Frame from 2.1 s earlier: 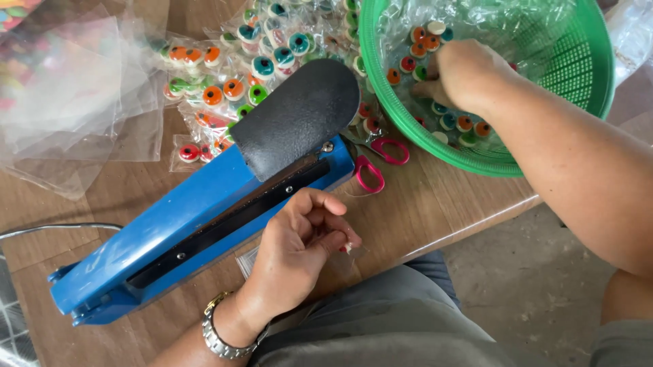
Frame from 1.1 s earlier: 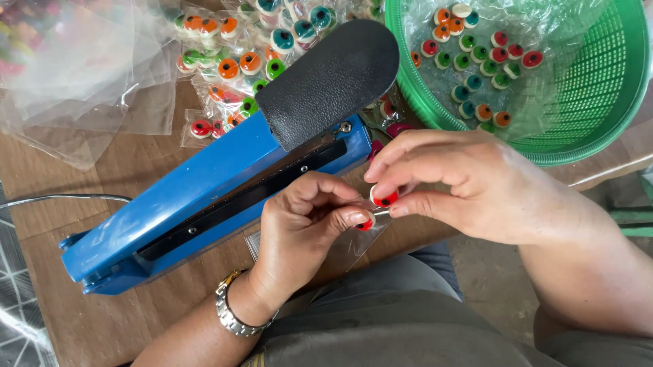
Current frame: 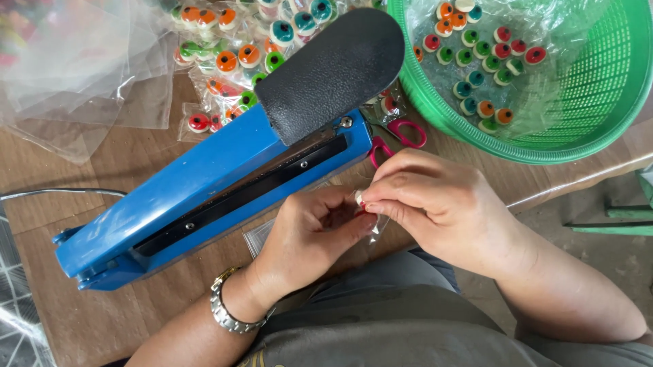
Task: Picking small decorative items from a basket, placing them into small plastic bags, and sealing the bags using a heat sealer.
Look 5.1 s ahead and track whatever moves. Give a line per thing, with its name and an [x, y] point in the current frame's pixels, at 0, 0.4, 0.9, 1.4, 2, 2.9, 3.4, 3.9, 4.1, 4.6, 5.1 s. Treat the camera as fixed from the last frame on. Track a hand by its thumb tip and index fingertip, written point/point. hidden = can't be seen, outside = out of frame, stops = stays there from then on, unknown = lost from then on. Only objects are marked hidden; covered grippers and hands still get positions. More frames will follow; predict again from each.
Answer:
small clear plastic bag: [371, 220] [353, 216] [352, 224] [365, 220] [351, 208] [354, 211] [358, 212] [360, 202] [365, 218] [365, 219] [347, 223]
red eyeball candy: hidden hidden hidden [374, 228] hidden hidden hidden [360, 207] [359, 213] hidden hidden
red eyeball candy: [362, 200] [367, 201] [373, 203] [379, 205] [358, 207] [359, 206] [362, 212] [361, 190] [358, 194] [356, 211] [342, 216]
left hand: [377, 219]/[377, 216] [367, 225]/[371, 217] [375, 229]/[366, 227] [385, 243]/[380, 234] [369, 222]/[360, 227] [366, 219]/[364, 226] [371, 229]/[358, 246] [365, 216]/[356, 219] [369, 220]/[367, 220] [368, 228]/[358, 234] [371, 234]/[363, 209]
right hand: [370, 201]/[362, 196] [367, 230]/[357, 215] [376, 224]/[358, 217] [397, 213]/[385, 204] [365, 212]/[355, 204] [365, 210]/[370, 204] [375, 198]/[378, 212] [370, 190]/[374, 191] [366, 193]/[365, 188] [368, 192]/[362, 204] [357, 201]/[356, 215]

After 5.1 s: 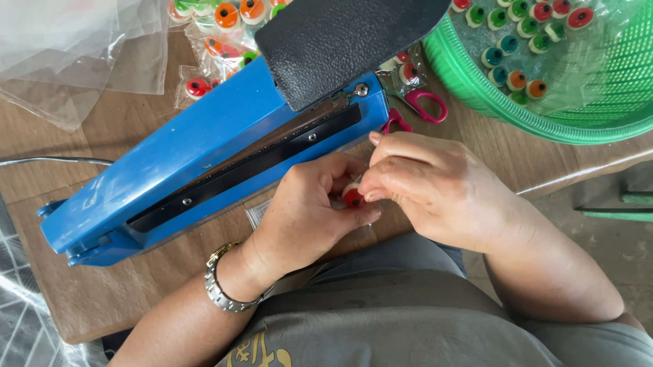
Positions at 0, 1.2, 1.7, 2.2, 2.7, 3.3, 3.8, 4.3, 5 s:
small clear plastic bag: [357, 204] [360, 197] [378, 191] [368, 172] [377, 188] [360, 214] [438, 197] [390, 207] [368, 190]
red eyeball candy: hidden [348, 192] [368, 200] [360, 181] hidden hidden [440, 193] [396, 196] [356, 188]
red eyeball candy: [353, 196] [360, 177] [378, 176] [373, 170] hidden hidden [466, 176] [391, 178] [376, 181]
left hand: [383, 215]/[375, 189] [369, 195]/[372, 184] [382, 214]/[383, 165] [378, 197]/[356, 198] [370, 196]/[355, 214] [387, 219]/[366, 219] [368, 194]/[386, 179] [376, 204]/[378, 193] [375, 200]/[368, 174]
right hand: [371, 180]/[369, 196] [375, 180]/[367, 170] [395, 162]/[377, 160] [378, 171]/[381, 160] [370, 207]/[368, 189] [370, 227]/[370, 222] [475, 171]/[489, 157] [404, 165]/[411, 155] [393, 206]/[404, 199]

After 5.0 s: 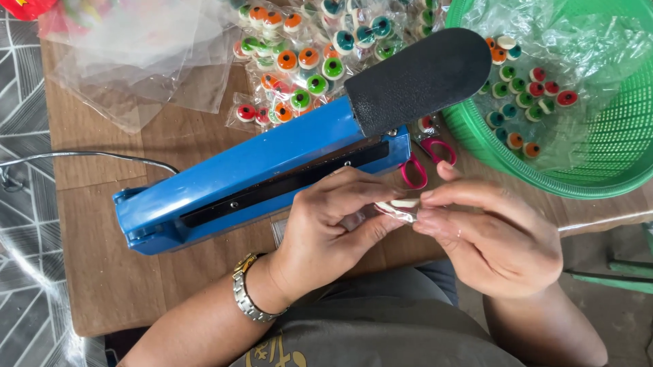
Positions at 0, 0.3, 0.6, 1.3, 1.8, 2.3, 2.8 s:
small clear plastic bag: [398, 211] [390, 218] [417, 221] [413, 227] [402, 215] [381, 198] [394, 200]
red eyeball candy: [388, 208] [377, 214] [403, 213] hidden hidden [373, 202] [382, 198]
red eyeball candy: [405, 204] [398, 206] [425, 209] hidden hidden hidden [405, 209]
left hand: [402, 220]/[400, 197] [393, 204]/[383, 215] [397, 234]/[402, 195] [403, 224]/[410, 212] [392, 204]/[392, 208] [394, 215]/[390, 175] [395, 212]/[392, 183]
right hand: [417, 226]/[428, 221] [403, 232]/[414, 218] [475, 239]/[443, 222] [404, 230]/[417, 218] [390, 229]/[395, 212] [390, 218]/[387, 199] [417, 216]/[398, 191]

